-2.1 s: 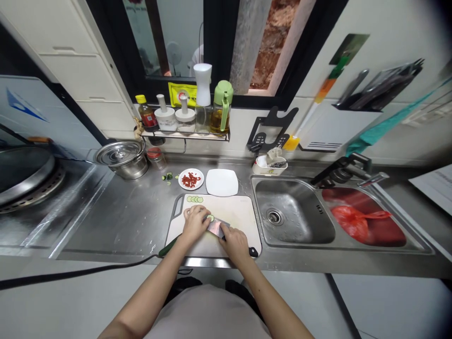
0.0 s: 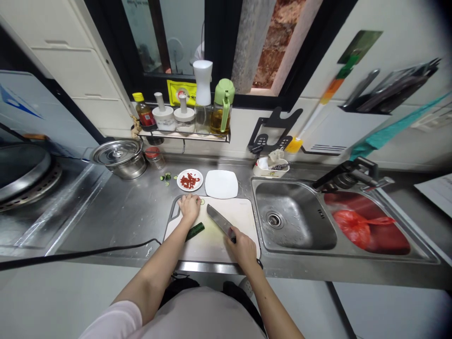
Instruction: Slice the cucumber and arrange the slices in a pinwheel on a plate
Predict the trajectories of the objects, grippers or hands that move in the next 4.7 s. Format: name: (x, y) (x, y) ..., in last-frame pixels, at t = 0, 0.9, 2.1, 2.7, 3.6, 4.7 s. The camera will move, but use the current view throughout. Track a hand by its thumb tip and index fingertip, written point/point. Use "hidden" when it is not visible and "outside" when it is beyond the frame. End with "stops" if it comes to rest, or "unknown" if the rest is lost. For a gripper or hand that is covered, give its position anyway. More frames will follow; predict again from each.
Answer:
kitchen knife with black handle: (224, 223) (224, 224) (211, 229) (208, 229) (208, 228) (205, 226)
long dark green cucumber: (187, 236) (187, 236) (177, 245) stops
left hand: (199, 199)/(199, 201) (195, 212)/(195, 210) (198, 229)/(202, 225) stops
right hand: (229, 236)/(230, 229) (230, 234)/(229, 230) (217, 239)/(217, 242) (216, 240)/(216, 243) (214, 239)/(214, 241) (211, 237)/(209, 237)

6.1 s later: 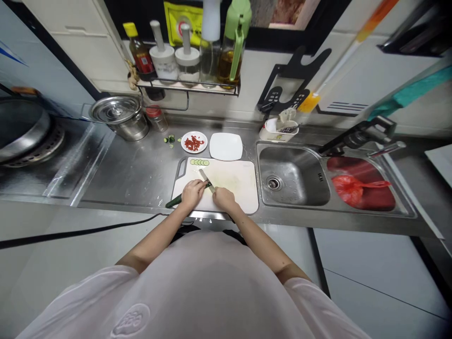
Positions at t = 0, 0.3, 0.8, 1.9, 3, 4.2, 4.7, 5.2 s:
kitchen knife with black handle: (210, 186) (208, 181) (212, 188) (222, 183) (230, 190) (229, 188) (227, 185) (226, 181)
thin cucumber slice: hidden hidden hidden (221, 180) (209, 168) (211, 163) stops
left hand: (205, 185)/(208, 183) (205, 185)/(208, 183) (205, 185)/(208, 183) (203, 181)/(204, 179) (207, 167)/(207, 166) (208, 161)/(208, 162) (204, 174)/(204, 174) (207, 184)/(209, 183)
right hand: (217, 193)/(215, 193) (213, 189)/(212, 189) (219, 197)/(217, 197) (231, 192)/(231, 190) (238, 199)/(239, 191) (239, 196)/(239, 191) (237, 192)/(236, 190) (231, 189)/(231, 188)

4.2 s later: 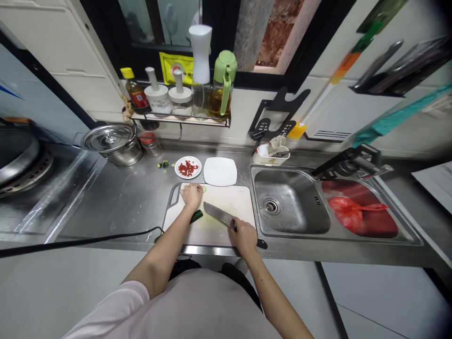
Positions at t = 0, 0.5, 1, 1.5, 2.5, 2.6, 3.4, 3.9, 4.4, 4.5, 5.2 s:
kitchen knife with black handle: (223, 218) (221, 213) (219, 210) (217, 211) (207, 214) (206, 214) (207, 215) (206, 215) stops
left hand: (201, 188)/(201, 189) (195, 202)/(196, 202) (199, 214)/(202, 212) stops
right hand: (233, 226)/(234, 221) (231, 222)/(231, 219) (225, 219)/(225, 217) (220, 220)/(220, 220) unknown

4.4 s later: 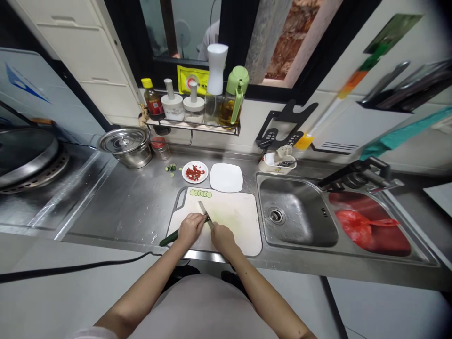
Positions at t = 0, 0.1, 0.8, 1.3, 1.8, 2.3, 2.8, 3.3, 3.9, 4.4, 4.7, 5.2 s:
kitchen knife with black handle: (208, 218) (207, 216) (209, 217) (207, 216) (209, 217) (211, 220) (221, 218) (225, 222) (230, 220) stops
thin cucumber slice: hidden hidden hidden hidden hidden hidden (217, 210) (216, 211) (212, 195) stops
left hand: (204, 219)/(207, 219) (204, 219)/(207, 219) (205, 219)/(207, 219) (204, 219)/(207, 218) (204, 219)/(207, 218) (205, 219)/(207, 218) (205, 207)/(205, 203) (215, 208)/(215, 207) (209, 193)/(211, 193) (208, 194)/(209, 193) (203, 209)/(204, 208) (194, 229)/(198, 220)
right hand: (216, 229)/(213, 229) (216, 228)/(213, 228) (216, 229)/(214, 228) (215, 228)/(214, 227) (216, 230)/(215, 229) (217, 229)/(216, 230) (226, 228)/(226, 220) (226, 230)/(227, 220) (237, 231)/(237, 225) (237, 229)/(238, 224) stops

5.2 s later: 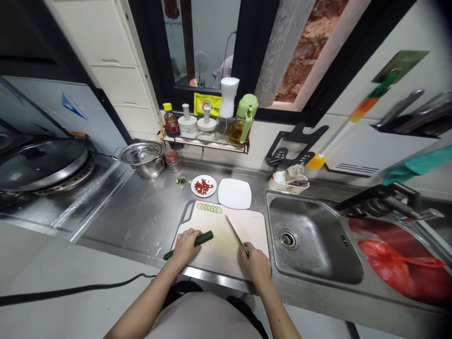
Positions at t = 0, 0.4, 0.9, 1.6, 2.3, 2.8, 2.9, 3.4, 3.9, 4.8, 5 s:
kitchen knife with black handle: (238, 238) (238, 238) (241, 232) (241, 232) (241, 233) (241, 233) (240, 233) (229, 243) (225, 246) stops
long dark green cucumber: (189, 245) (181, 228) (171, 212) stops
thin cucumber slice: (219, 211) (219, 211) (219, 211) (219, 211) (219, 212) (215, 231) (213, 232) stops
left hand: (198, 245)/(202, 236) (189, 226)/(190, 217) (180, 208)/(178, 201) (195, 207)/(193, 200) (217, 211)/(219, 209) (213, 227)/(213, 226) (211, 229)/(212, 227) (208, 225)/(210, 223) stops
right hand: (243, 247)/(244, 246) (242, 247)/(243, 247) (245, 243)/(246, 247) (246, 243)/(246, 247) (246, 244)/(246, 248) (246, 245)/(245, 248) (246, 245)/(245, 248) (238, 255)/(238, 255) (235, 258)/(234, 259) (237, 262)/(232, 259) (238, 262)/(233, 260)

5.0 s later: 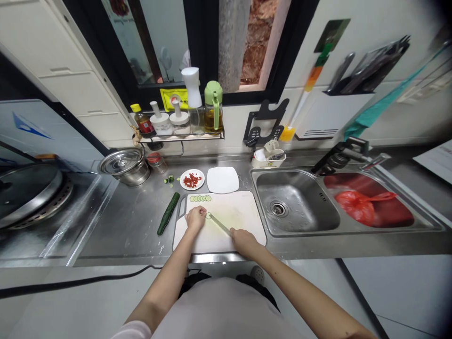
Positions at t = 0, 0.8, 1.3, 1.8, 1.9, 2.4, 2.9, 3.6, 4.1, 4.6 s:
kitchen knife with black handle: (222, 226) (222, 227) (221, 226) (221, 226) (221, 226) (227, 231) (236, 216) stops
thin cucumber slice: (209, 216) (209, 216) (209, 216) (209, 216) (209, 216) (209, 216) (210, 216) (193, 206) (193, 206) hidden
left hand: (204, 213)/(205, 211) (204, 213)/(205, 212) (204, 213)/(205, 212) (204, 213)/(205, 211) (204, 213)/(205, 211) (204, 212)/(205, 212) (208, 215)/(208, 214) (189, 206)/(191, 204) (190, 205)/(192, 202) (207, 198)/(207, 196)
right hand: (236, 237)/(232, 236) (235, 237)/(232, 237) (232, 235)/(229, 235) (234, 236)/(231, 236) (233, 235)/(230, 236) (238, 240)/(237, 241) (244, 228)/(243, 227) stops

